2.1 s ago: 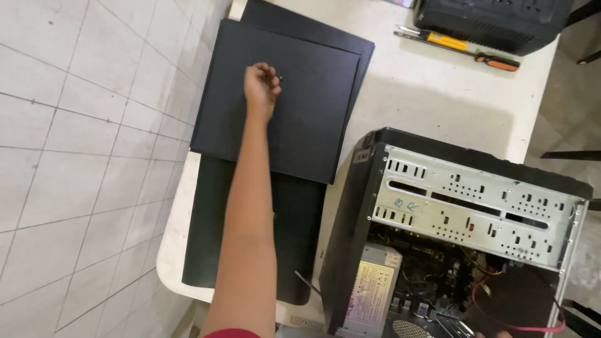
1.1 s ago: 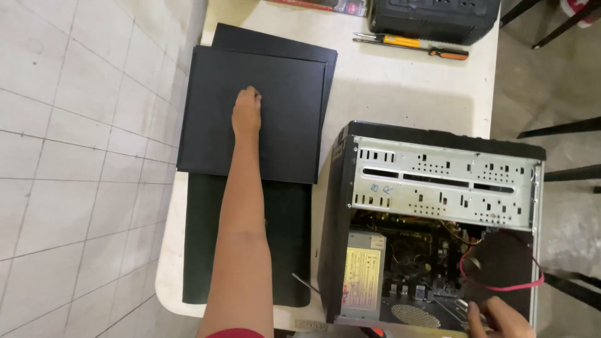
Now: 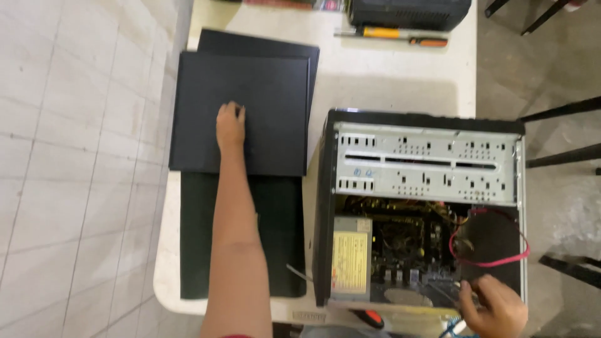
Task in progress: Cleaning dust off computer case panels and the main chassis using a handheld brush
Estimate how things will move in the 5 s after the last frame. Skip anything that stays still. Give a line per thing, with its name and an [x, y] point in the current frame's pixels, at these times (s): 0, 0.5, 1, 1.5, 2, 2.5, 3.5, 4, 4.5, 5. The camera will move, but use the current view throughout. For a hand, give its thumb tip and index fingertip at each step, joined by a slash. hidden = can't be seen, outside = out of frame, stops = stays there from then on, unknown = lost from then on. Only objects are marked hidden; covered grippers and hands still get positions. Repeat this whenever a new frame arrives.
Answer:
plain black case side panel: [241, 114] [241, 114] [241, 114] [241, 114] [241, 114] [241, 114] [241, 114] [232, 107] [212, 186] [184, 248]
blue and yellow paintbrush: hidden hidden hidden [250, 251] [250, 251] [250, 251] [324, 230] [422, 266] [382, 242] [319, 224]
small screws: [237, 111] [242, 105] [251, 222] [340, 307] [385, 289] [381, 298] stops
left hand: [242, 106]/[240, 111] [249, 101]/[247, 104] [253, 211]/[253, 221] [352, 301]/[351, 307] [386, 290]/[393, 283] [297, 286]/[300, 286] [255, 202]/[260, 195] [223, 155]/[217, 157] [159, 282]/[171, 250] outside/[149, 334]

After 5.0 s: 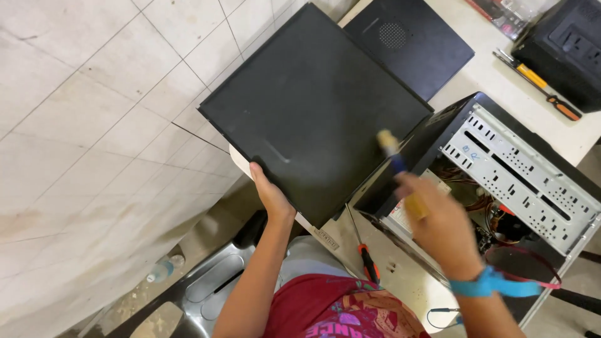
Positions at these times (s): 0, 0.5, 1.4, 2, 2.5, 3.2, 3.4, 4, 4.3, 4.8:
plain black case side panel: [315, 111] [307, 125] [281, 133] [290, 126] [284, 132] [283, 132] [290, 135] [301, 158] [295, 150] [261, 161]
blue and yellow paintbrush: [401, 173] [423, 142] [304, 259] [306, 211] [284, 243] [285, 205] [344, 150] [273, 200] [254, 195] [363, 115]
left hand: [251, 153]/[253, 149] [247, 169]/[245, 162] [227, 195]/[229, 182] [228, 210]/[231, 199] [236, 205]/[241, 185] [226, 213]/[238, 195] [230, 212]/[240, 193] [226, 224]/[234, 207] [220, 222]/[223, 206] [191, 248]/[202, 227]
right hand: [395, 204]/[392, 192] [417, 167]/[414, 151] [326, 270]/[310, 257] [339, 238]/[324, 224] [298, 262]/[288, 256] [308, 233]/[299, 221] [342, 184]/[338, 173] [292, 242]/[275, 222] [295, 234]/[271, 226] [376, 160]/[372, 138]

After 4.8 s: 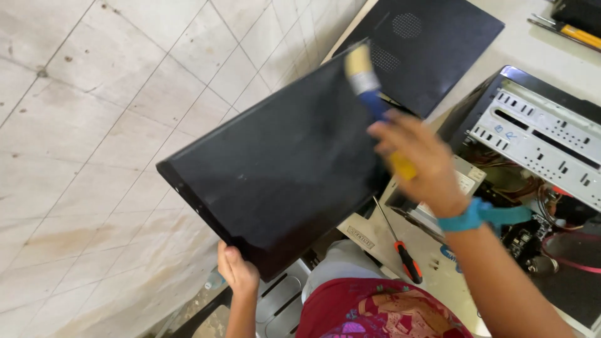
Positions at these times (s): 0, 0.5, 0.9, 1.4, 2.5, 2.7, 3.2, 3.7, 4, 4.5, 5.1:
plain black case side panel: [280, 167] [273, 166] [245, 153] [247, 157] [326, 149] [328, 142] [327, 135] [327, 135] [327, 135] [327, 135] hidden
vented black case side panel: [427, 45] [427, 45] [427, 45] [427, 45] [427, 45] [427, 45] [431, 21] [394, 3] [343, 52] [282, 118] [293, 112]
blue and yellow paintbrush: [378, 111] [378, 99] [363, 173] [365, 157] [441, 212] [468, 209] [495, 226] [462, 226] [371, 216] [339, 234] [368, 234]
left hand: [228, 251]/[238, 233] [230, 258]/[234, 238] [220, 250]/[221, 228] [207, 246]/[215, 227] [282, 187]/[282, 178] [293, 166]/[270, 169] [373, 67]/[376, 73] [340, 68]/[323, 61] [271, 119]/[265, 115] [237, 175]/[246, 160] [227, 183]/[234, 166]
right hand: [385, 152]/[374, 131] [384, 134]/[380, 115] [365, 190]/[360, 173] [375, 184]/[369, 170] [455, 230]/[448, 213] [485, 227]/[479, 214] [524, 251]/[516, 239] [484, 244]/[475, 228] [378, 237]/[373, 223] [356, 262]/[341, 245] [402, 264]/[384, 241]

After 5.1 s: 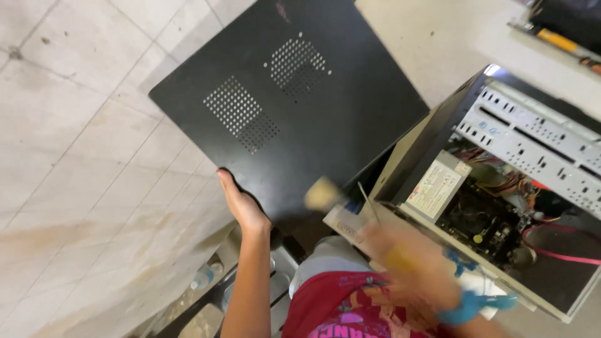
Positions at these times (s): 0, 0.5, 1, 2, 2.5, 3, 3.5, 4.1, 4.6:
vented black case side panel: [291, 99] [298, 116] [307, 121] [302, 128] [284, 127] [293, 133] [291, 137] [286, 129] [286, 128]
blue and yellow paintbrush: [362, 225] [382, 211] [398, 200] [323, 222] [292, 250] [309, 203] [364, 137] [355, 146] [371, 142]
left hand: [219, 175]/[226, 159] [228, 170]/[228, 170] [226, 169]/[220, 171] [228, 195]/[237, 176] [235, 195]/[241, 180] [250, 195]/[253, 179] [243, 193]/[252, 177] [234, 198]/[243, 183] [236, 198]/[245, 184]
right hand: [395, 255]/[378, 232] [400, 243]/[394, 230] [411, 221]/[406, 211] [344, 236]/[335, 225] [321, 261]/[307, 248] [324, 238]/[317, 227] [365, 154]/[361, 143] [365, 165]/[362, 160] [376, 158]/[369, 155]

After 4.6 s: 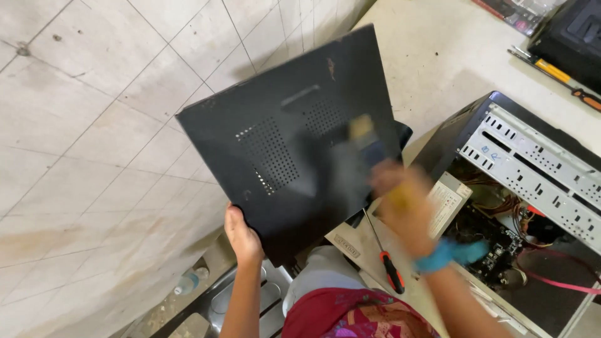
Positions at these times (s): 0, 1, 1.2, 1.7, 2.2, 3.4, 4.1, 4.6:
vented black case side panel: [293, 143] [300, 151] [301, 147] [302, 145] [315, 167] [380, 227] [334, 179] [302, 151]
blue and yellow paintbrush: [379, 163] [413, 107] [293, 180] [297, 178] [323, 152] [582, 225] [452, 226] [392, 253]
left hand: [233, 207]/[242, 193] [257, 216]/[250, 205] [260, 214]/[256, 207] [262, 216]/[260, 213] [267, 228]/[263, 225] [294, 270]/[302, 262] [243, 259]/[198, 226] [249, 212]/[255, 203]
right hand: [383, 179]/[376, 176] [411, 117]/[412, 111] [315, 203]/[306, 198] [322, 207]/[310, 199] [337, 192]/[323, 190] outside [413, 230]/[406, 219] [364, 266]/[356, 233]

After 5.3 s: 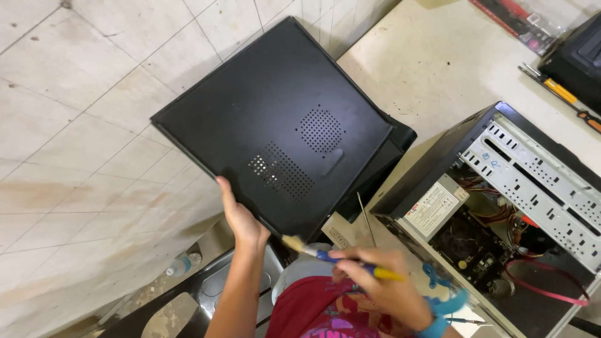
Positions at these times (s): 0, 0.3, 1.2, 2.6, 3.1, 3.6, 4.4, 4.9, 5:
vented black case side panel: [274, 130] [262, 117] [272, 129] [283, 138] [292, 140] [302, 144] [296, 150] [301, 164] [310, 169]
blue and yellow paintbrush: [338, 259] [330, 265] [334, 263] [379, 178] [361, 189] [375, 179] [405, 147] [411, 135] [376, 160]
left hand: [219, 179]/[247, 161] [212, 182]/[239, 160] [212, 189]/[238, 168] [217, 198]/[246, 177] [233, 198]/[257, 179] [243, 196]/[264, 180] [236, 217]/[259, 193] [240, 227]/[257, 202] [255, 227]/[264, 209]
right hand: [347, 255]/[338, 254] [337, 263]/[326, 257] [343, 267]/[332, 267] [392, 188]/[387, 188] [372, 198]/[367, 197] [382, 188]/[376, 188] [405, 145]/[406, 158] [416, 131]/[407, 137] [377, 169]/[371, 175]

